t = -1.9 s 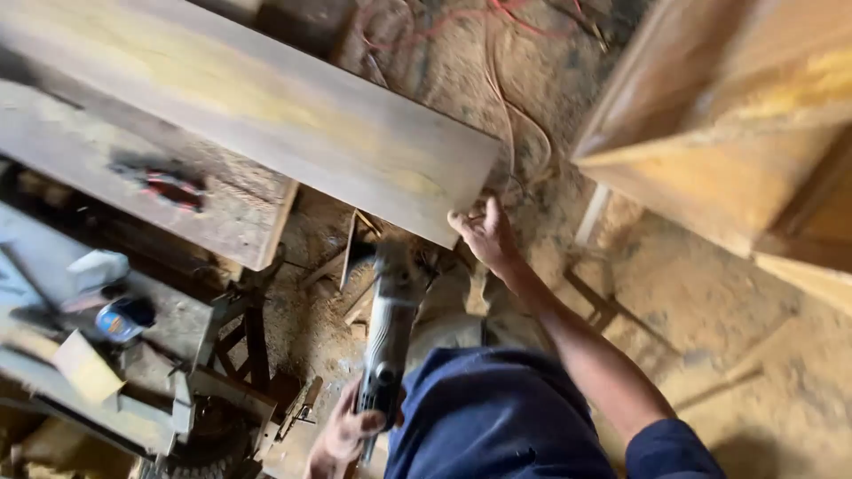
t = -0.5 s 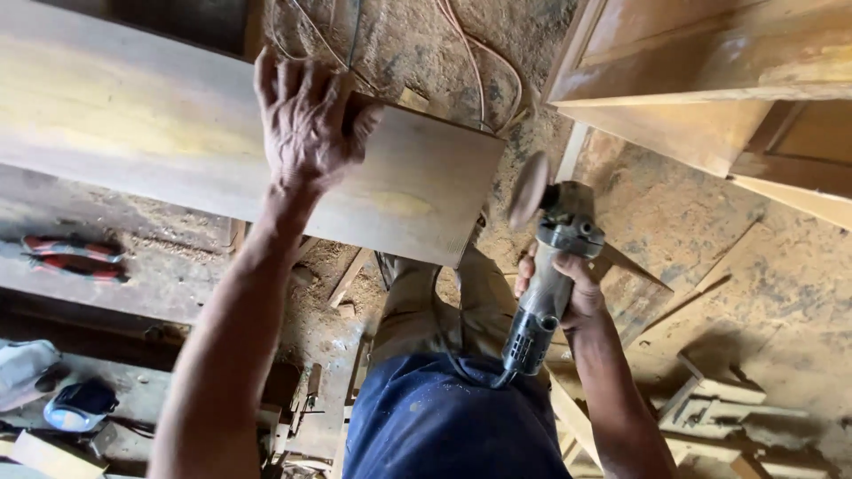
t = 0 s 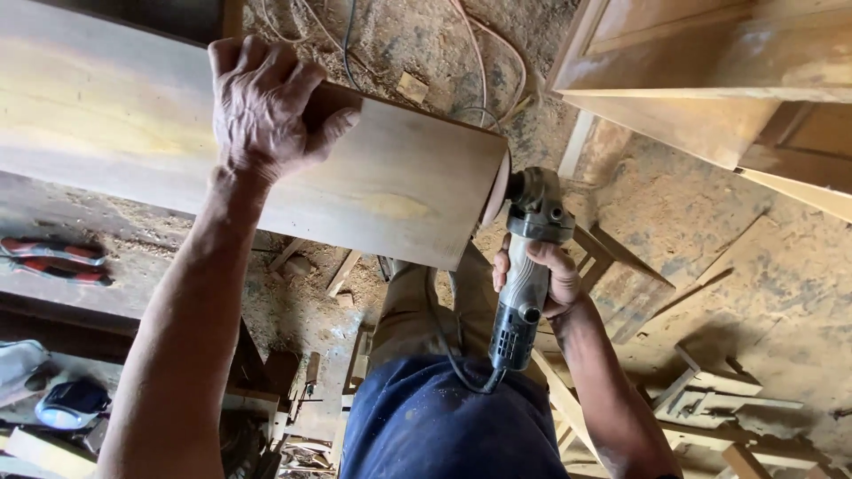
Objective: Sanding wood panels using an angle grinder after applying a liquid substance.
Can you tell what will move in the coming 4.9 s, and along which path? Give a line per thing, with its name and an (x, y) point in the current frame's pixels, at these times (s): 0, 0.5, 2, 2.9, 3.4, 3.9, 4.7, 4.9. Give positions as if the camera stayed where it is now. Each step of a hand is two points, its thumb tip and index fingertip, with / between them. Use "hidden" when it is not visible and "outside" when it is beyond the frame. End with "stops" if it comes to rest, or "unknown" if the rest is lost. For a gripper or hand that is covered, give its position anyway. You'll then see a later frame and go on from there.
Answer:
grey and black angle grinder: (527, 266) (531, 257) (511, 272) (330, 310) (464, 266) (407, 297) (421, 291) (455, 310)
worn pinkish-brown sanding disc: (497, 189) (508, 168) (502, 105) (181, 227) (436, 169) (367, 212) (377, 194) (408, 166)
left hand: (357, 108)/(316, 79) (362, 102)/(319, 76) (449, 407)/(436, 367) (385, 396)/(372, 364) (239, 152)/(169, 93) (239, 143)/(166, 99) (233, 147)/(158, 91) (299, 202)/(263, 130)
right hand: (529, 252)/(509, 242) (536, 248)/(512, 238) (543, 213)/(509, 204) (302, 343)/(294, 294) (484, 233)/(456, 249) (410, 263)/(384, 270) (432, 251)/(406, 264) (481, 269)/(424, 261)

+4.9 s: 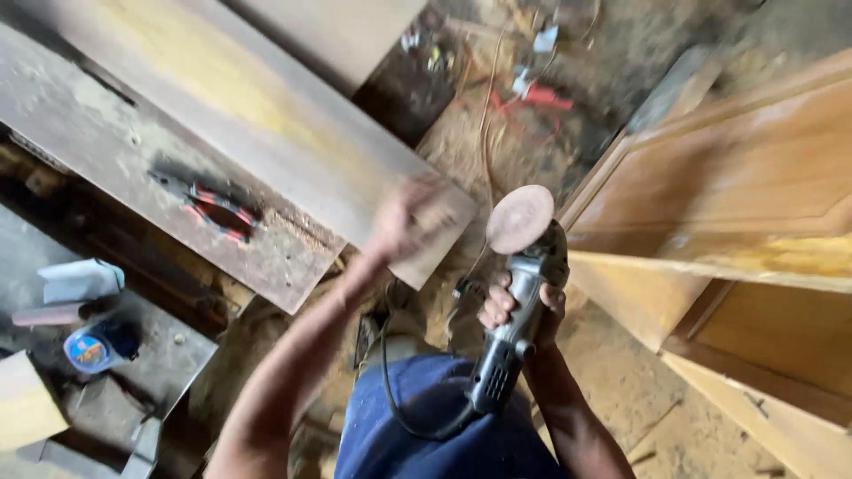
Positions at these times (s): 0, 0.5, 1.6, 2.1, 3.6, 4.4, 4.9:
grey and black angle grinder: (518, 314) (495, 325) (475, 79) (494, 5) outside outside outside
worn pinkish-brown sanding disc: (519, 220) (482, 220) outside outside outside outside outside
left hand: (455, 217)/(450, 177) (489, 298)/(486, 242) (404, 49)/(383, 9) outside outside outside outside
right hand: (545, 287)/(505, 279) (525, 300)/(477, 287) (478, 35)/(449, 74) outside/(440, 23) outside outside outside

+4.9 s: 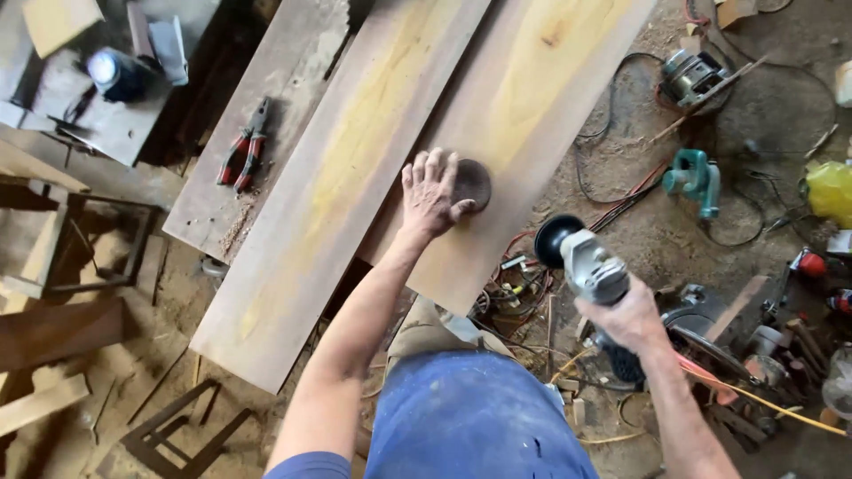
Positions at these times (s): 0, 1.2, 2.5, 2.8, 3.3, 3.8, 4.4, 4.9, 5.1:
grey and black angle grinder: (602, 286) (547, 288) (499, 255) (495, 253) (568, 266) (580, 262) (519, 263) (556, 253) (588, 210)
worn pinkish-brown sanding disc: (466, 186) (452, 220) (446, 212) (447, 211) (450, 210) (465, 217) (464, 221) (448, 173) (439, 159)
left hand: (474, 205)/(455, 158) (439, 229)/(446, 206) (430, 222)/(439, 209) (432, 221)/(440, 209) (426, 214)/(438, 200) (439, 214)/(451, 204) (444, 229)/(452, 221) (452, 209)/(462, 187) (528, 283)/(534, 231)
right hand: (570, 307)/(595, 293) (521, 311)/(549, 287) (485, 274)/(515, 257) (483, 274)/(512, 256) (555, 278)/(544, 258) (557, 274)/(563, 255) (498, 285)/(527, 272) (515, 254)/(539, 253) (603, 192)/(579, 188)

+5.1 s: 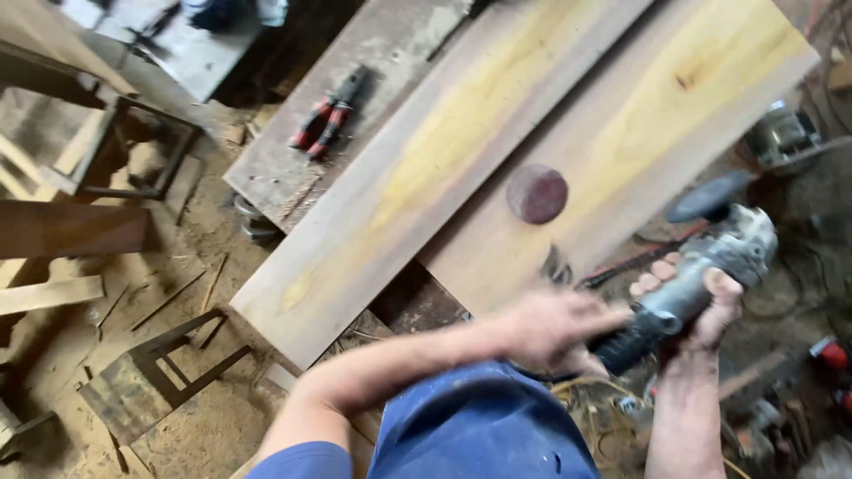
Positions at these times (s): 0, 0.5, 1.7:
grey and black angle grinder: (682, 290) (568, 275) (504, 222)
left hand: (596, 346)/(618, 295) (593, 365)/(587, 331) (525, 283)/(499, 249)
right hand: (708, 280)/(677, 262) (543, 292)/(560, 269) (490, 219)/(489, 198)

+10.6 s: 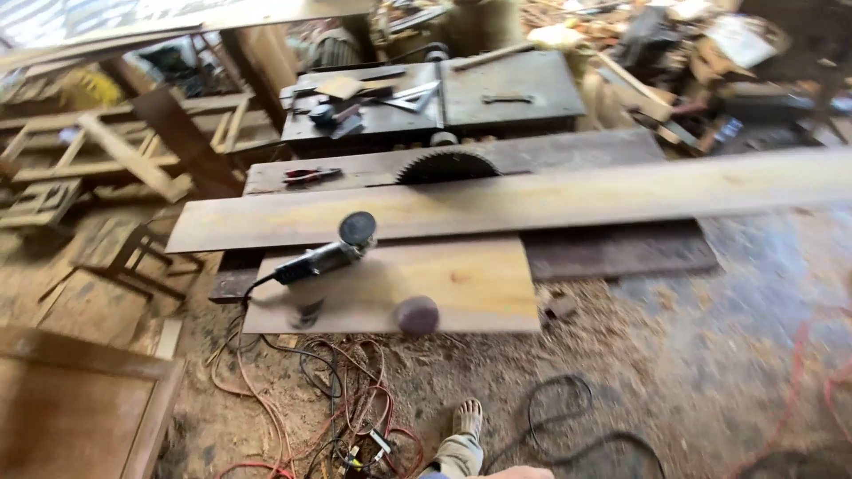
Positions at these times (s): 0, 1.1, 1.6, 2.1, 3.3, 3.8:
dark brown sanding disc: hidden (472, 367) (508, 339) (605, 340) outside outside

